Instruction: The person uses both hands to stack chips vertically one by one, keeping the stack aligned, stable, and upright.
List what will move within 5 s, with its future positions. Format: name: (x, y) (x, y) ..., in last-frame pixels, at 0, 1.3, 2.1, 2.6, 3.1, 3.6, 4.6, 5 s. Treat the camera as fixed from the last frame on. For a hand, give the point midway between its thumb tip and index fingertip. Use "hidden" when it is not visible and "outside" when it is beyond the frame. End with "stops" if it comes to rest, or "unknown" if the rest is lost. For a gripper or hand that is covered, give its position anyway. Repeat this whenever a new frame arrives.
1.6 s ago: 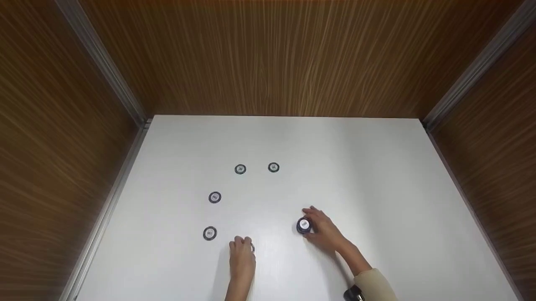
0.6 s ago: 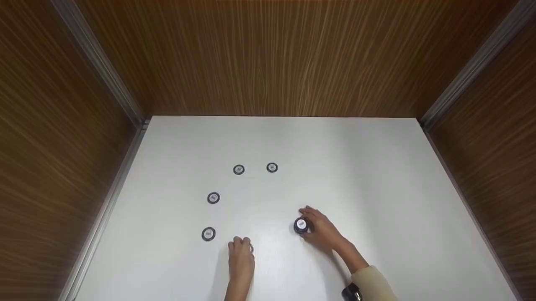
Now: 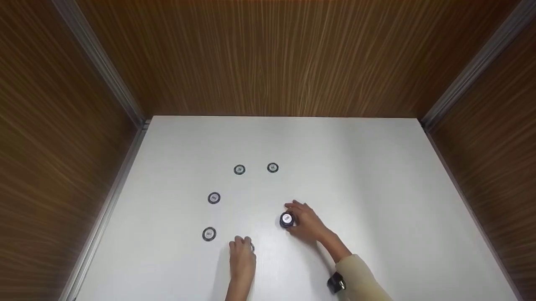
black poker chip: (252, 247) (255, 231) (265, 225) (270, 220) (280, 215) (287, 216) stops
left hand: (256, 244) (263, 231) (270, 224) (275, 221) (283, 214) (291, 211) stops

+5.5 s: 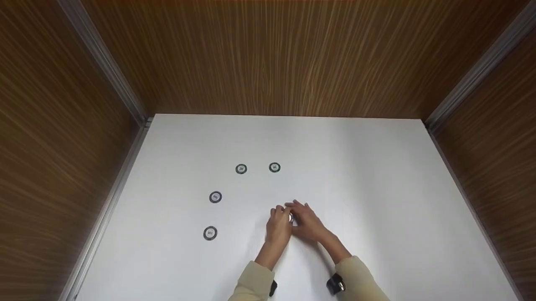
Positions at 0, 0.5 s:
left hand: (294, 213) (279, 210)

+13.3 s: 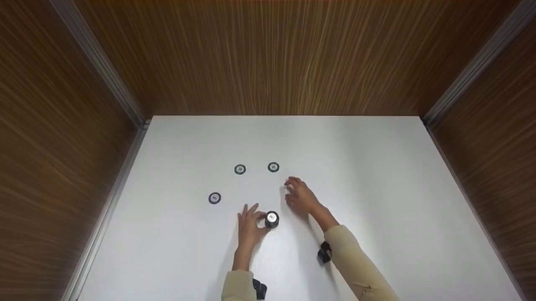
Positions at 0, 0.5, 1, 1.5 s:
right hand: (290, 188) (284, 177) stops

